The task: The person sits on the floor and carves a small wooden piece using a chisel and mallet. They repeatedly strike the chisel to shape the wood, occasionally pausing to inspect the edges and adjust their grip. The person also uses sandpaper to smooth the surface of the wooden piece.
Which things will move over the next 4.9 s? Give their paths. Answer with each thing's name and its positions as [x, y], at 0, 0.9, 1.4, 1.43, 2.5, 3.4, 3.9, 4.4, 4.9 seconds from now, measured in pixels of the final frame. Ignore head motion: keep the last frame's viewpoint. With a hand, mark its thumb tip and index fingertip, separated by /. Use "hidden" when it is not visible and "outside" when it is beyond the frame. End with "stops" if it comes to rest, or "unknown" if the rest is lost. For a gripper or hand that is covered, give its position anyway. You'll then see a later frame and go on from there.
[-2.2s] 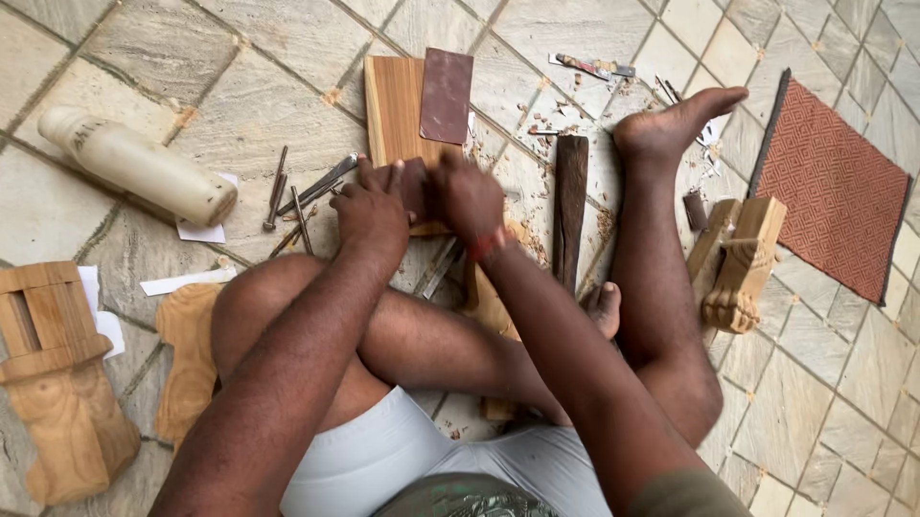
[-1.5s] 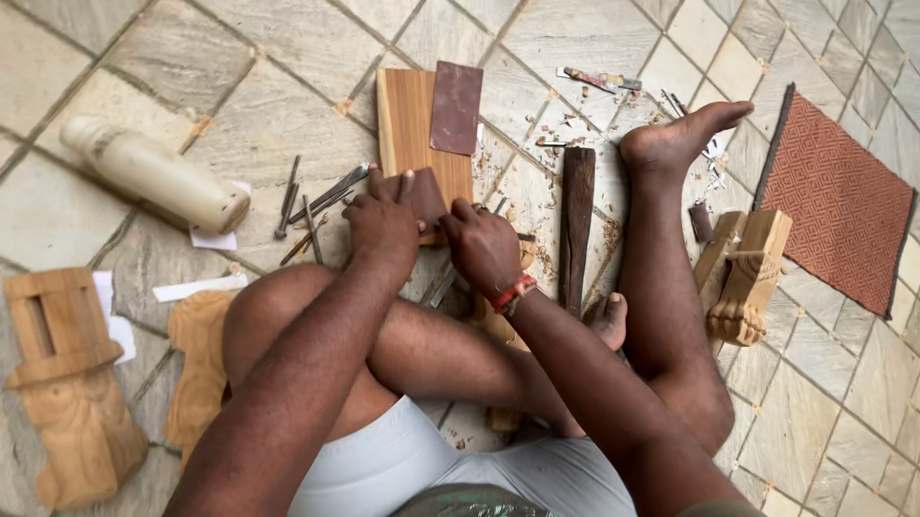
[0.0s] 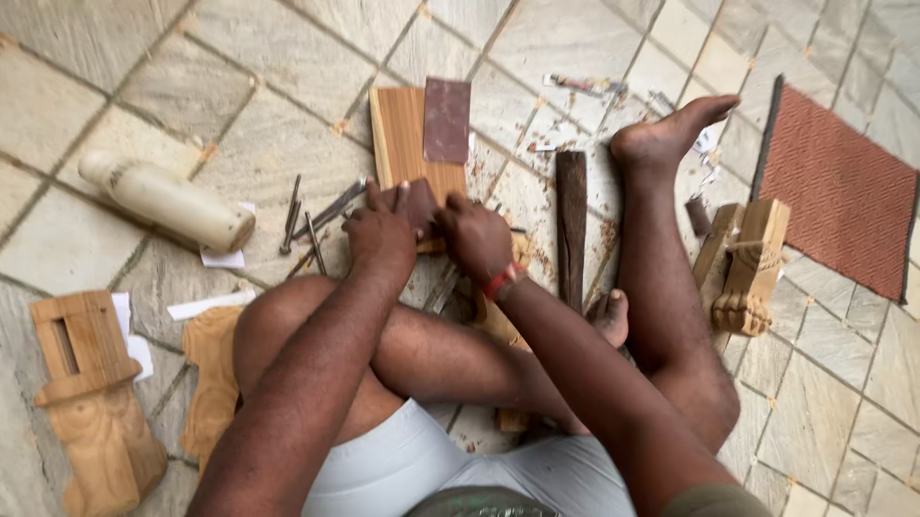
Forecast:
dark flat steel chisel: [479, 227] [485, 229] [482, 190] [480, 185] [519, 205] [622, 435] [671, 311] [626, 344] [580, 377]
left hand: [416, 231]/[399, 181] [413, 231]/[399, 176] [416, 229]/[402, 176] [417, 228]/[402, 175] [431, 230]/[411, 178] [628, 436]/[639, 412] [533, 361]/[507, 305] [466, 347]/[463, 317] [584, 379]/[597, 349]
right hand: [437, 212]/[441, 212] [441, 214]/[447, 214] [440, 203]/[451, 201] [439, 200]/[449, 200] [533, 186]/[516, 197] [628, 409]/[603, 403] [663, 356]/[664, 332] [623, 308]/[624, 291] [586, 391]/[569, 389]

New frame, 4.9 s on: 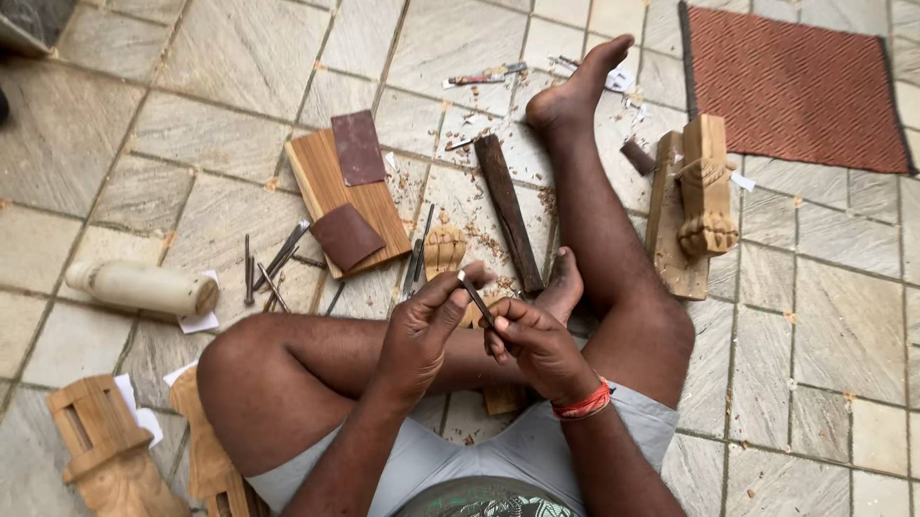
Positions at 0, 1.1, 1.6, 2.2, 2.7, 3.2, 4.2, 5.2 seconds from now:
dark flat steel chisel: [480, 304] [481, 335] [417, 170] [393, 147] [399, 155] [399, 172] [406, 157] [489, 320]
left hand: [465, 300]/[477, 271] [455, 291]/[458, 295] [375, 206]/[349, 171] [375, 204]/[356, 180] [374, 204]/[354, 176] [376, 208]/[351, 181] [377, 217]/[356, 187] [458, 287]/[436, 253]
right hand: [502, 319]/[487, 322] [489, 329]/[469, 317] [413, 171]/[384, 161] [390, 152]/[357, 132] [378, 158]/[369, 143] [397, 171]/[360, 155] [392, 162]/[374, 147] [508, 346]/[493, 325]

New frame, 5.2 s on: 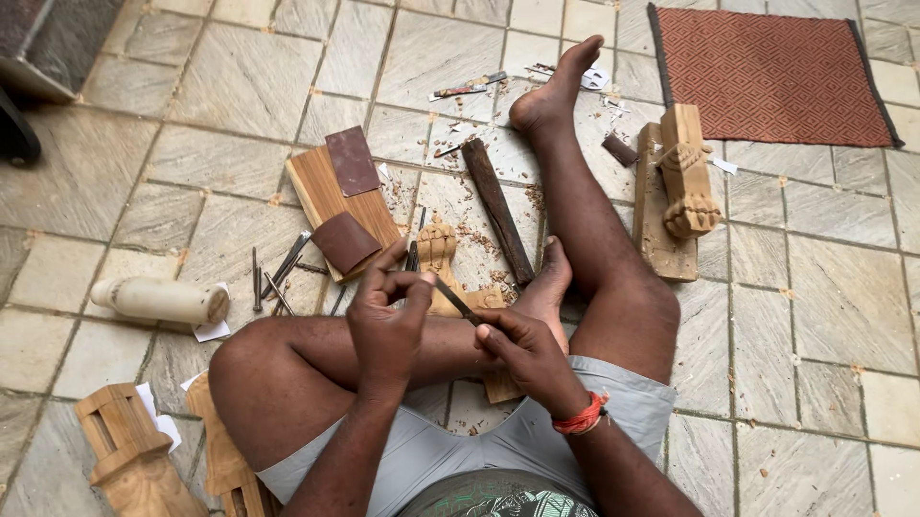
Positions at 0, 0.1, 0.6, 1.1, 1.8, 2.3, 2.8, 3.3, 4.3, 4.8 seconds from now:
dark flat steel chisel: [460, 304] [459, 306] [482, 293] [492, 316] [424, 213] [436, 213] [437, 213] [439, 215] [438, 220] [424, 213]
long dark wooden mallet: [497, 211] [497, 211] [497, 211] [497, 211] [501, 231] [554, 175] [558, 171] [492, 188] [532, 183] [557, 198]
left hand: [426, 273]/[404, 243] [404, 277]/[391, 252] [374, 300]/[368, 275] [468, 321]/[484, 304] [437, 239]/[428, 230] [441, 240]/[435, 228] [442, 244]/[434, 232] [442, 244]/[434, 235] [442, 247]/[434, 240] [431, 238]/[435, 233]
right hand: [481, 328]/[466, 310] [503, 326]/[489, 317] [514, 298]/[506, 293] [519, 315]/[514, 301] [503, 275]/[516, 227] [511, 193]/[529, 131] [516, 189]/[525, 128] [503, 197]/[504, 134] [524, 215]/[516, 154] [552, 254]/[549, 193]

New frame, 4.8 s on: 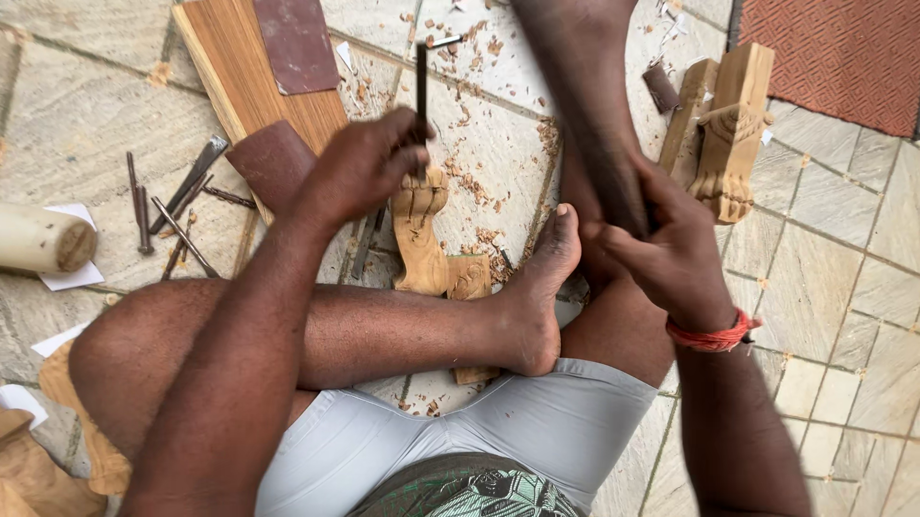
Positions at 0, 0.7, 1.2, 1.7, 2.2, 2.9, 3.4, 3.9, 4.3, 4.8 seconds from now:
dark flat steel chisel: [421, 109] [438, 111] [442, 115] [441, 116] [451, 109] [470, 133] [466, 127] [472, 135] [447, 143] [454, 155]
long dark wooden mallet: [592, 115] [603, 93] [518, 79] [570, 76] [606, 145] [677, 142] [548, 117] [626, 114] [618, 158] [613, 167]
left hand: [427, 152]/[431, 143] [435, 155]/[428, 138] [431, 161]/[428, 139] [433, 160]/[428, 148] [444, 150]/[435, 137] [456, 168]/[454, 155] [464, 168]/[458, 157] [461, 181]/[454, 162] [447, 188]/[442, 178] [459, 184]/[451, 171]
right hand: [594, 231]/[621, 146] [567, 127]/[630, 34] [557, 131]/[553, 66] [557, 139]/[572, 62] [586, 170]/[634, 89] [661, 161]/[701, 101] [568, 184]/[593, 109] [595, 141]/[622, 106] [602, 186]/[635, 121] [603, 194]/[623, 144]

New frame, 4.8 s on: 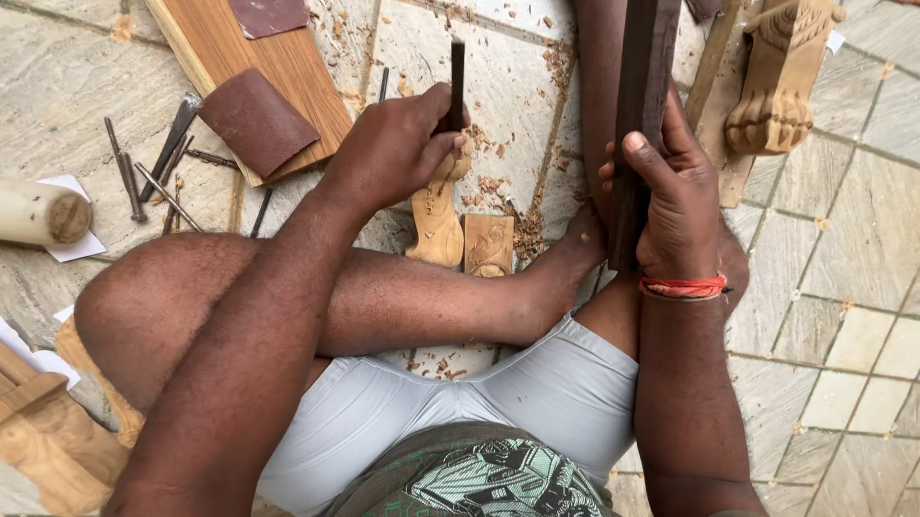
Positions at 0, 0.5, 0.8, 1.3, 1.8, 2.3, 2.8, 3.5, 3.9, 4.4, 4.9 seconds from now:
dark flat steel chisel: [457, 98] [464, 119] [453, 131] [461, 138] [387, 29] [459, 60] [479, 61] [478, 74] [475, 67] [415, 65] [435, 66]
long dark wooden mallet: [643, 108] [658, 117] [506, 132] [616, 152] [584, 225] [563, 219] [580, 47] [564, 41] [573, 44] [615, 118] [586, 151]
left hand: [463, 132]/[454, 116] [460, 133]/[453, 119] [460, 143]/[462, 126] [457, 149]/[452, 140] [420, 55]/[405, 45] [470, 104]/[459, 86] [472, 108]/[463, 86] [475, 113]/[462, 94] [472, 116]/[462, 94] [432, 113]/[427, 102] [439, 108]/[427, 95]
right hand: [628, 141]/[658, 78] [608, 185]/[694, 129] [560, 246]/[598, 176] [577, 273]/[685, 211] [553, 257]/[597, 193] [538, 261]/[568, 195] [607, 129]/[647, 9] [614, 116]/[629, 27] [606, 113]/[611, 2] [604, 181]/[626, 99] [576, 201]/[593, 151]

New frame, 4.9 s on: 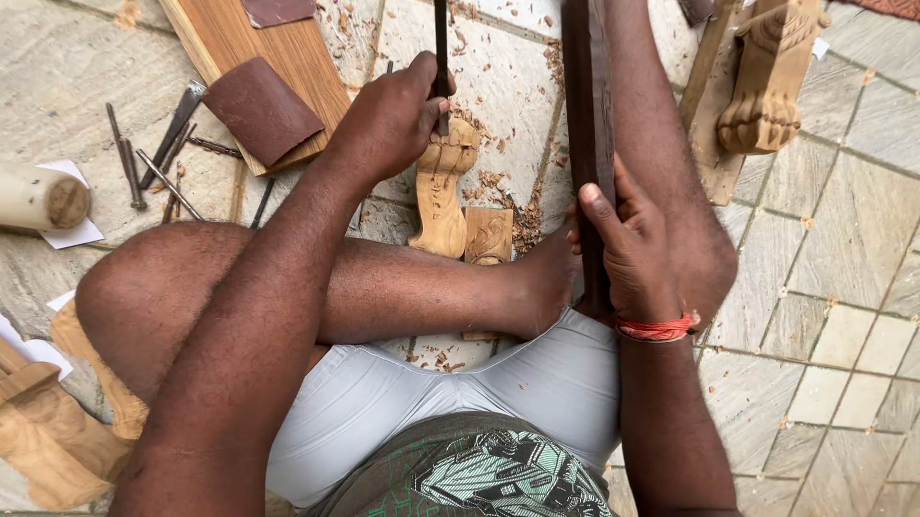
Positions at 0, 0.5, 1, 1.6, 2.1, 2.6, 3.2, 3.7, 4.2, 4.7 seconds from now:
dark flat steel chisel: [441, 63] [459, 57] [461, 62] [425, 82] [441, 96] [427, 105] [424, 86] [383, 60] [442, 95] [387, 24]
long dark wooden mallet: [591, 144] [510, 31] [591, 37] [602, 126] [619, 152] [637, 155] [560, 68] [587, 127] [587, 127] [566, 74]
small carved wooden lion-paw leg: [443, 190] [443, 190] [443, 190] [443, 190] [443, 190] [443, 190] [439, 171] [425, 170] [440, 184] [445, 184]
flat rectangular wooden block: [486, 271] [486, 271] [486, 271] [486, 271] [486, 271] [486, 271] [486, 271] [463, 164] [465, 152] [469, 143]
left hand: [446, 104]/[433, 92] [438, 105]/[439, 87] [441, 107]/[443, 92] [441, 124]/[432, 106] [434, 132]/[430, 96] [429, 129]/[426, 95] [458, 153]/[401, 113] [430, 143]/[370, 101] [456, 169]/[419, 130] [410, 74]/[409, 87]
right hand: [582, 193]/[597, 144] [601, 95]/[609, 2] [616, 87]/[626, 55] [589, 214]/[632, 140] [596, 224]/[652, 150] [569, 234]/[694, 161] [515, 137]/[518, 123] [452, 191]/[484, 109] [491, 148]/[476, 109] [542, 139]/[574, 88]

